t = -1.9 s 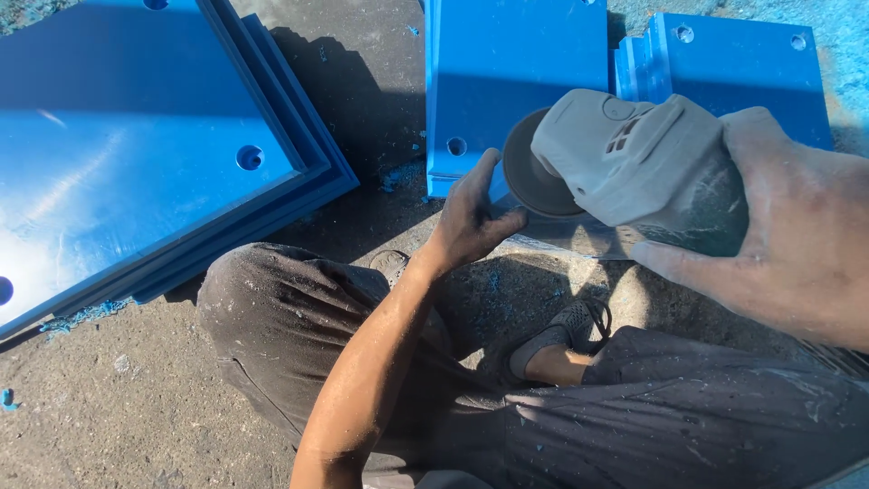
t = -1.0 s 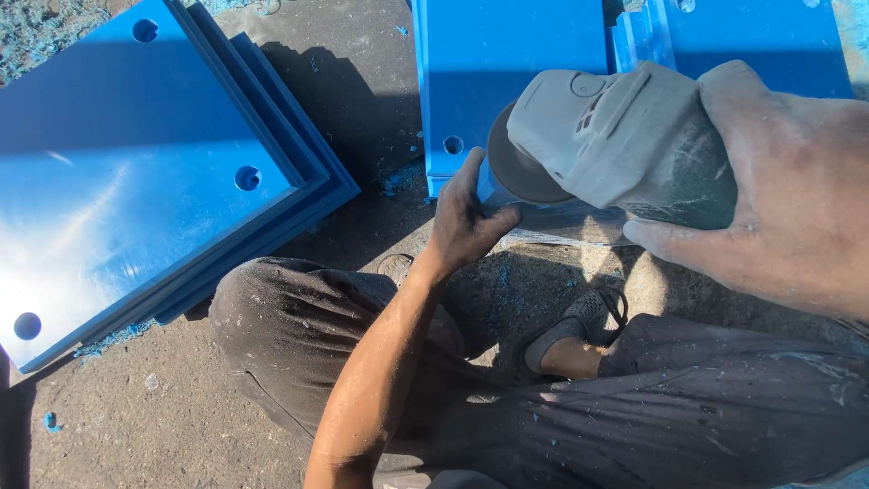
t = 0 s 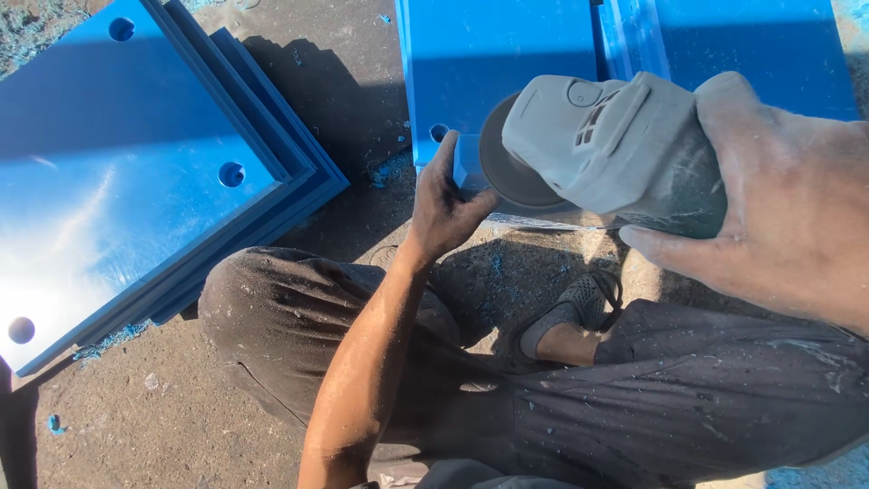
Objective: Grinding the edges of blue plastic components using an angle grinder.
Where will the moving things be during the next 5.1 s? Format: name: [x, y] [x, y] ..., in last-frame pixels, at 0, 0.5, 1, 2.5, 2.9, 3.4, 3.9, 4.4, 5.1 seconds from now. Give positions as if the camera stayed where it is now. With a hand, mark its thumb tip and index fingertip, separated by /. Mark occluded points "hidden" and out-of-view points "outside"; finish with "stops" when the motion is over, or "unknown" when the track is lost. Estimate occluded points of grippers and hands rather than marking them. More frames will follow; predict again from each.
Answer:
grey and green angle grinder: [652, 160] [814, 172] outside [776, 182] [783, 179] [763, 194] [647, 162] [693, 156] [625, 142]
thick blue plastic plate: [591, 215] [617, 188] [653, 177] [595, 190] [607, 199] [565, 188] [591, 219] [595, 208] [567, 207]
left hand: [498, 187]/[483, 155] [501, 188]/[489, 156] [503, 185]/[494, 159] [508, 183]/[495, 163] [508, 184]/[495, 160] [507, 186]/[496, 158] [520, 186]/[502, 144] [506, 187]/[495, 149] [510, 189]/[498, 143]
right hand: [658, 240]/[717, 146] [745, 247]/[789, 155] [817, 265]/[854, 194] [742, 246]/[836, 167] [731, 246]/[805, 154] [736, 272]/[795, 169] [652, 239]/[718, 137] [676, 227]/[732, 126] [636, 215]/[710, 108]

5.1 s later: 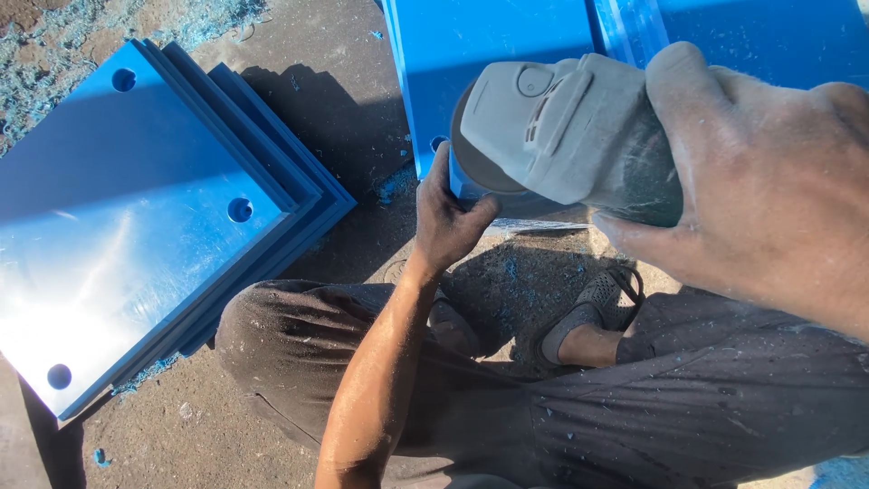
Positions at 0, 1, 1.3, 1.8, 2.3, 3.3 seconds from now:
grey and green angle grinder: [604, 143] [843, 181] [775, 170] outside outside outside
thick blue plastic plate: [557, 211] [599, 195] [568, 193] [600, 191] [577, 191] [601, 191]
left hand: [497, 197]/[482, 153] [485, 198]/[468, 184] [484, 198]/[466, 188] [476, 201]/[467, 201] [475, 199]/[454, 179] [468, 198]/[458, 192]
right hand: [623, 216]/[686, 102] [804, 246]/outside [768, 251]/[854, 153] outside [855, 257]/outside outside

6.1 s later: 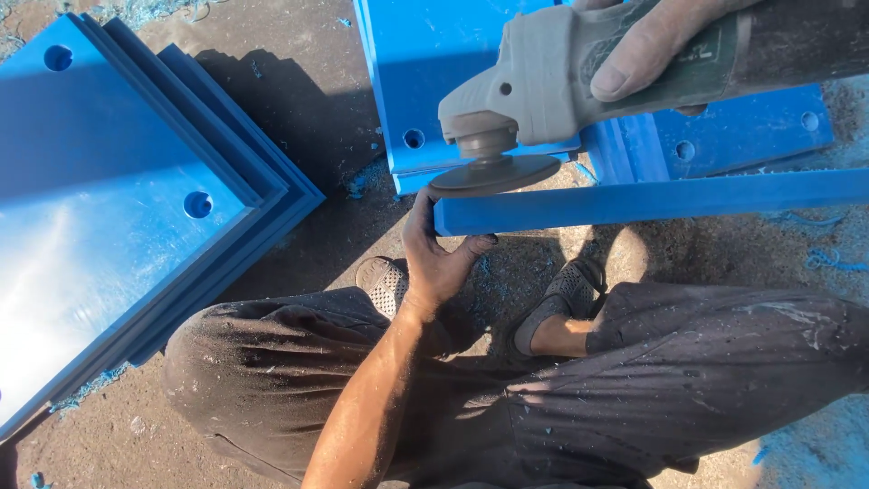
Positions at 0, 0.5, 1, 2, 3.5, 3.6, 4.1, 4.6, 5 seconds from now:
grey and green angle grinder: hidden hidden hidden [821, 340] hidden hidden hidden [842, 380] [828, 310]
thick blue plastic plate: [638, 202] [623, 204] [583, 198] [575, 231] [467, 210] [442, 209] [439, 237] [471, 195] [468, 220]
left hand: [498, 244]/[460, 198] [463, 236]/[441, 213] [446, 226]/[400, 193] [809, 216]/[796, 163] [147, 96]/[181, 37] [104, 119]/[170, 107] [153, 185]/[199, 170] [199, 154]/[225, 135] [236, 175]/[277, 176]

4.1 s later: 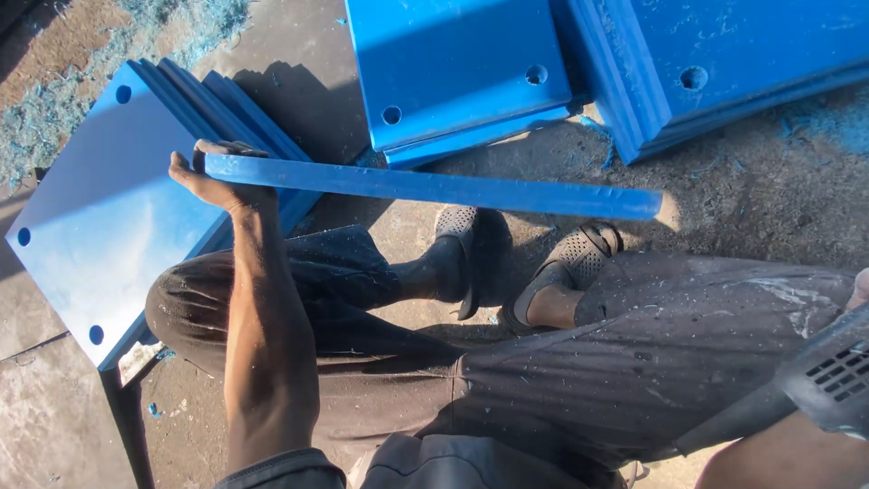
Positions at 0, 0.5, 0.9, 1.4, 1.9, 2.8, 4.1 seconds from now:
grey and green angle grinder: hidden outside [836, 215] [795, 179] [805, 194] [848, 221] outside
thick blue plastic plate: [434, 187] [469, 141] [461, 166] [445, 162] stops
left hand: [165, 153]/[199, 138] [205, 126]/[226, 108] [237, 142]/[274, 140] [244, 149]/[261, 134] [245, 140]/[240, 127] [255, 142]/[240, 131] [255, 141]/[249, 128]

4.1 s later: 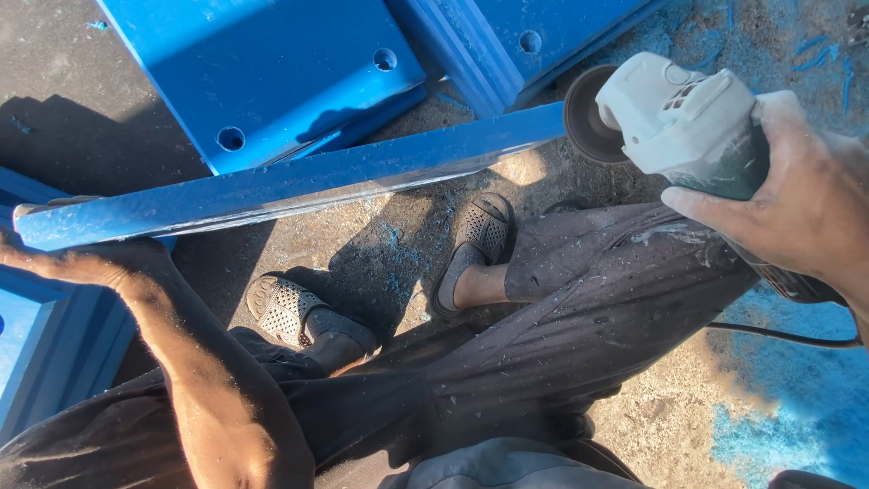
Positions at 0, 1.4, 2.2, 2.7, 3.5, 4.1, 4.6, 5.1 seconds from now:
grey and green angle grinder: [720, 149] [194, 176] [174, 178] [182, 183] [220, 185] [482, 131] [673, 120] [292, 203]
thick blue plastic plate: [319, 183] [289, 217] [277, 212] [282, 218] [310, 201] [350, 176] [352, 182] [350, 197]
left hand: [28, 229]/[6, 212] [16, 229]/[85, 214] [11, 231]/[83, 218] [19, 227]/[87, 219] [80, 208]/[73, 202] [124, 197]/[77, 201] [73, 241]/[97, 217] [71, 236]/[54, 218]
right hand: [679, 203]/[743, 126] [244, 234]/[206, 136] [221, 238]/[182, 147] [228, 242]/[196, 146] [260, 241]/[235, 149] [484, 204]/[472, 119] [640, 189]/[636, 142] [332, 252]/[325, 165]

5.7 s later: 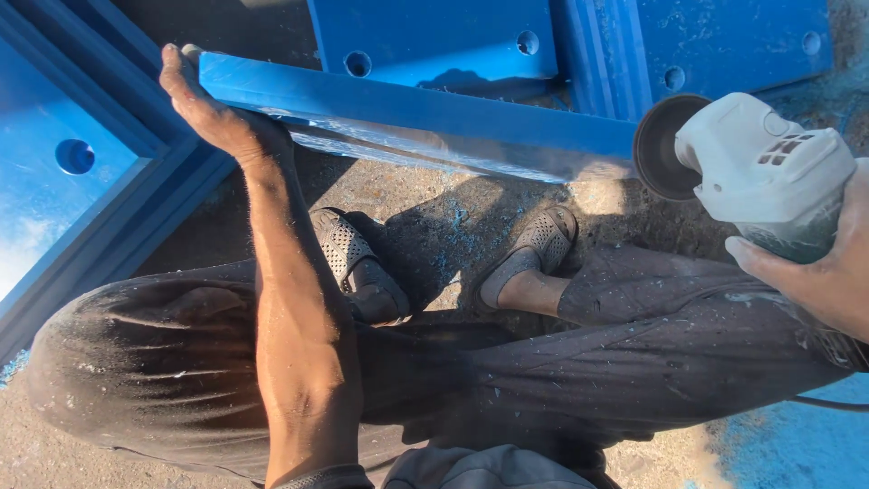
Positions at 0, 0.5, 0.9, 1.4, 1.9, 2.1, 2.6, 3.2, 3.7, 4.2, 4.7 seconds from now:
grey and green angle grinder: [794, 201] [824, 204] [589, 145] [334, 27] [655, 149] [753, 188] outside outside [676, 70] [733, 120] [798, 231]
thick blue plastic plate: [441, 132] [426, 124] [451, 135] [451, 146] [467, 139] [432, 134] [428, 149] [470, 171] [444, 177] [433, 179] [379, 158]
left hand: [165, 66]/[199, 52] [174, 109]/[155, 55] [164, 54]/[213, 56] [174, 52]/[233, 82] [185, 60]/[193, 44] [167, 69]/[178, 52] [166, 85]/[150, 59] [165, 111]/[221, 112] [149, 114]/[208, 119] [150, 112]/[173, 124] [108, 84]/[77, 74]
right hand: [732, 252]/[790, 178] [761, 249]/[836, 180] [585, 212]/[645, 120] [371, 117]/outside [628, 209]/[698, 140] [709, 237]/[787, 178] [843, 251]/outside [559, 10]/outside unknown

